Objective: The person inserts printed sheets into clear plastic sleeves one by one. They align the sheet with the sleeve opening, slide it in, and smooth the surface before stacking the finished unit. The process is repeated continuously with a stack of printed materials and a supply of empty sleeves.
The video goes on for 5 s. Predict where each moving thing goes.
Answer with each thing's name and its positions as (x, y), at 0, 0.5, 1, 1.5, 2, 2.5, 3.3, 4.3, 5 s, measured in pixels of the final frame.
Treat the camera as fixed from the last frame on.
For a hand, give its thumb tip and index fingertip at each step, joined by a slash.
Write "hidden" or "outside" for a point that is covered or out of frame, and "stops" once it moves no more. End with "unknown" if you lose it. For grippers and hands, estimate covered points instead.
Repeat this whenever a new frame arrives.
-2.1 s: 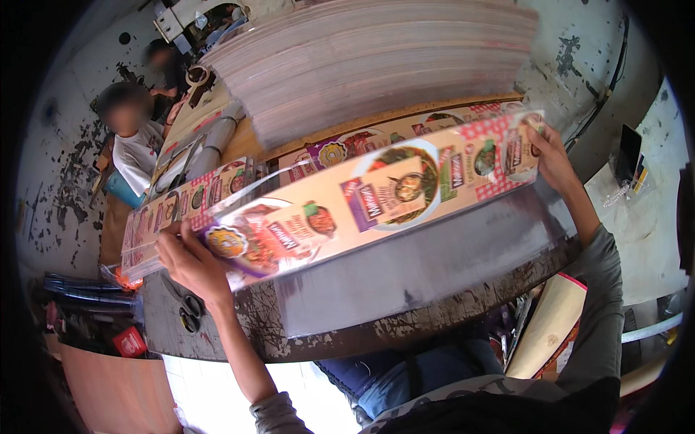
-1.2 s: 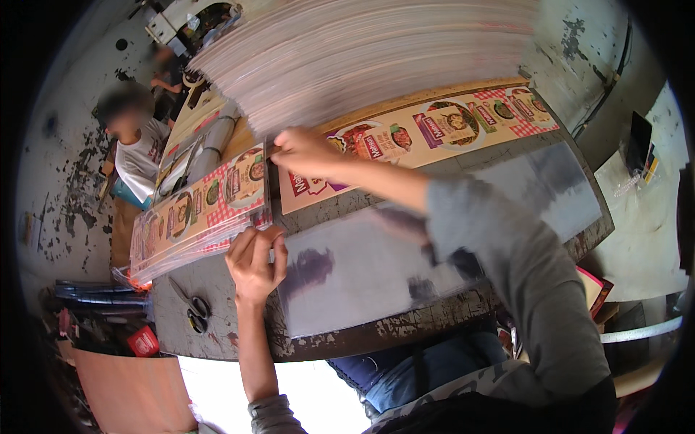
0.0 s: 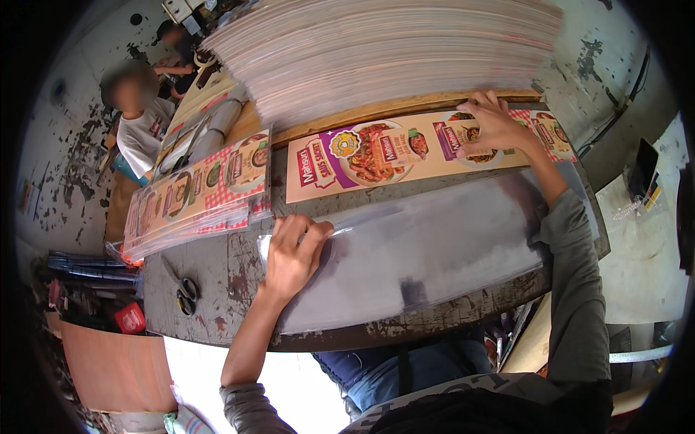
printed sauce advertising sheet: (434, 143) (457, 122) (249, 127) (376, 161) (448, 181) (460, 164) (467, 163) (469, 143) (457, 138)
clear plastic sleeve: (440, 244) (442, 248) (443, 249) (436, 264) (438, 265) (425, 257) (419, 259) (427, 246) (451, 223)
left hand: (321, 235)/(326, 229) (339, 240)/(334, 237) (328, 242)/(327, 240) (333, 234)/(320, 238) (307, 260)/(300, 239) (304, 245)/(295, 214) (302, 241)/(276, 205) (313, 225)/(320, 220) (325, 237)/(302, 226)
right hand: (464, 159)/(465, 105) (494, 107)/(500, 76) (266, 107)/(280, 51) (407, 145)/(420, 108) (475, 161)/(488, 140) (482, 134)/(497, 124) (482, 131)/(504, 124) (484, 110)/(504, 112) (473, 113)/(498, 97)

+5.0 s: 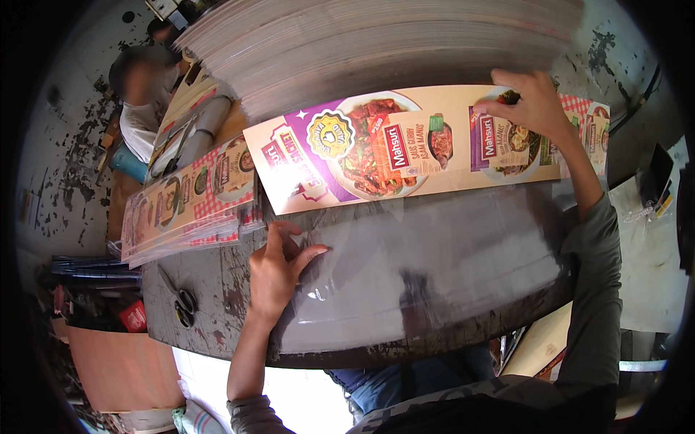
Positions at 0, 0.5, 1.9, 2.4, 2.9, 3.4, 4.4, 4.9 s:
printed sauce advertising sheet: (462, 139) (461, 139) (468, 139) (469, 138) (470, 152) (458, 192) (438, 200) (441, 203)
left hand: (317, 245)/(292, 234) (280, 220)/(284, 228) (268, 214)/(281, 228) (272, 214)/(283, 231) (271, 213)/(285, 228) (273, 218)/(275, 225) (341, 258)/(315, 201) (341, 255)/(313, 195)
right hand: (479, 107)/(508, 90) (476, 112)/(505, 97) (481, 112)/(507, 98) (486, 112)/(513, 97) (483, 128)/(507, 111) (467, 167)/(494, 153) (509, 220)/(510, 158) (520, 204)/(527, 145)

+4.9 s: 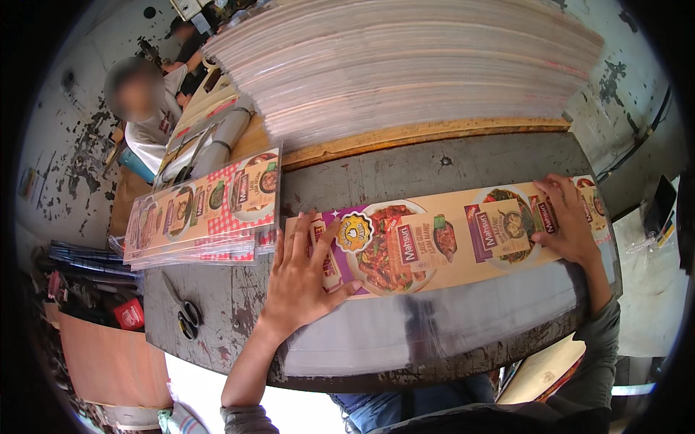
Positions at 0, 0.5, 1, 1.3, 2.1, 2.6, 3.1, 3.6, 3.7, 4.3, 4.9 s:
printed sauce advertising sheet: (459, 238) (460, 241) (461, 246) (463, 250) (465, 260) (464, 266) (463, 264) (463, 263) (463, 265) (465, 280) (465, 281)
left hand: (358, 283)/(334, 222) (354, 278)/(329, 222) (350, 274)/(329, 221) (345, 269)/(327, 221) (342, 267)/(322, 224) (339, 265)/(320, 239) (339, 262)/(328, 243) (337, 251)/(326, 245) (336, 250)/(325, 244) (333, 255)/(320, 252) (317, 255)/(297, 258)
right hand: (532, 239)/(542, 183) (530, 241)/(540, 183) (530, 239)/(542, 185) (530, 237)/(545, 184) (532, 226)/(545, 188) (533, 225)/(546, 194) (536, 218)/(552, 204) (539, 212)/(552, 203) (538, 212)/(552, 203) (536, 217)/(552, 210) (535, 215)/(550, 210)

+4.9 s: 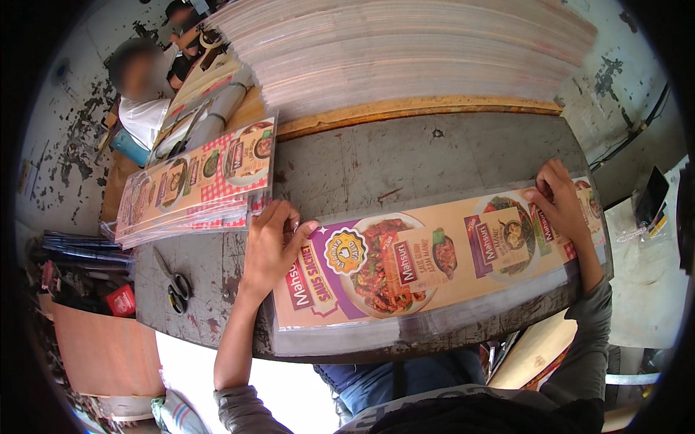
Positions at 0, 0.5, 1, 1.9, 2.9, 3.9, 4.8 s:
printed sauce advertising sheet: (462, 252) (466, 249) (416, 222) (199, 182) hidden hidden hidden
clear plastic sleeve: (462, 248) (466, 247) (417, 220) (199, 182) hidden hidden hidden
stack of sleeved printed sheets: (197, 188) (197, 188) (197, 188) (197, 188) (197, 190) (246, 182) (432, 174)
left hand: (312, 224)/(292, 227) (295, 218)/(279, 225) (206, 198)/(204, 208) (172, 201)/(165, 205) (174, 211)/(164, 219) (204, 227)/(208, 217) (228, 168)/(252, 179)
right hand: (530, 193)/(545, 189) (561, 170)/(568, 163) (599, 169)/(588, 154) (300, 166)/(314, 144) (226, 161)/(231, 160) (330, 154)/(329, 142) (584, 144)/(572, 142)

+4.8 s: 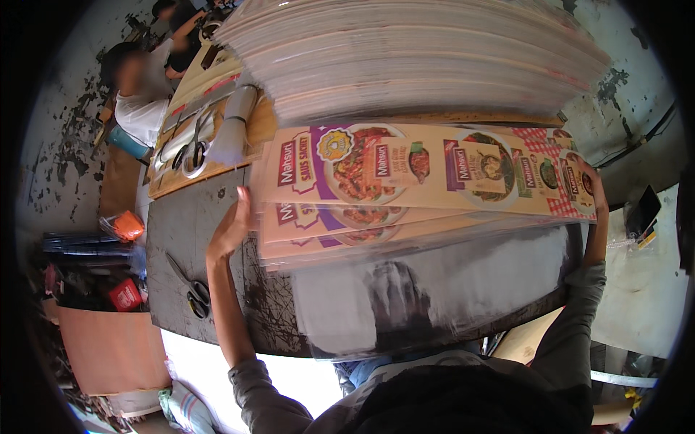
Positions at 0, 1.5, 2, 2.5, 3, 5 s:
stack of sleeved printed sheets: (434, 190) (423, 163) (420, 156) (420, 170) (431, 179) (454, 169)
left hand: (240, 185)/(261, 188) (254, 218)/(253, 183) (195, 172)/(228, 146) (225, 213)/(237, 170) (230, 211)/(227, 176) (389, 213)/(373, 125)
right hand: (580, 161)/(568, 156) (598, 168)/(588, 144) (611, 143)/(587, 126) (600, 164)/(585, 148) (618, 162)/(600, 139) (518, 203)/(528, 121)

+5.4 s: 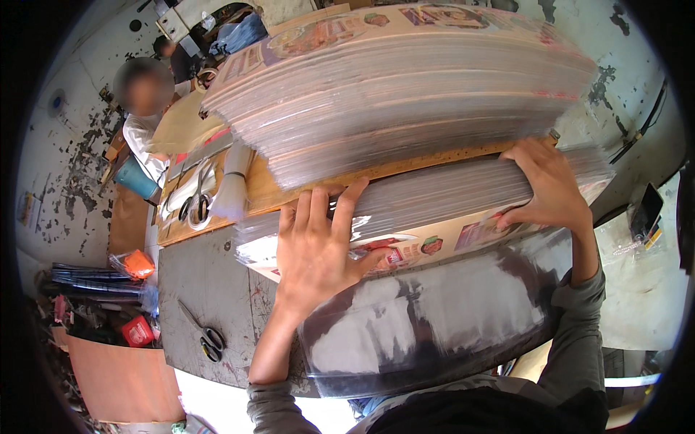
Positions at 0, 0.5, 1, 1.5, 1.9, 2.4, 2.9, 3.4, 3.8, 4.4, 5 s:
stack of sleeved printed sheets: (438, 209) (444, 220) (444, 219) (441, 213) (432, 218) (439, 212) (443, 241) (443, 240) (435, 240) (429, 201) (426, 203)
left hand: (375, 251)/(359, 187) (391, 260)/(371, 211) (390, 241)/(374, 194) (374, 245)/(349, 195) (293, 278)/(274, 245) (310, 285)/(296, 259) (284, 256)/(268, 250) (282, 279)/(275, 247) (278, 253)/(280, 251) (275, 255)/(246, 221) (288, 259)/(267, 229)
right hand: (503, 220)/(513, 160) (508, 235)/(515, 176) (503, 225)/(509, 159) (506, 222)/(506, 161) (596, 200)/(587, 142) (580, 210)/(580, 184) (578, 202)/(578, 178) (588, 196)/(577, 182) (566, 182)/(567, 167) (583, 187)/(587, 153) (580, 197)/(579, 167)

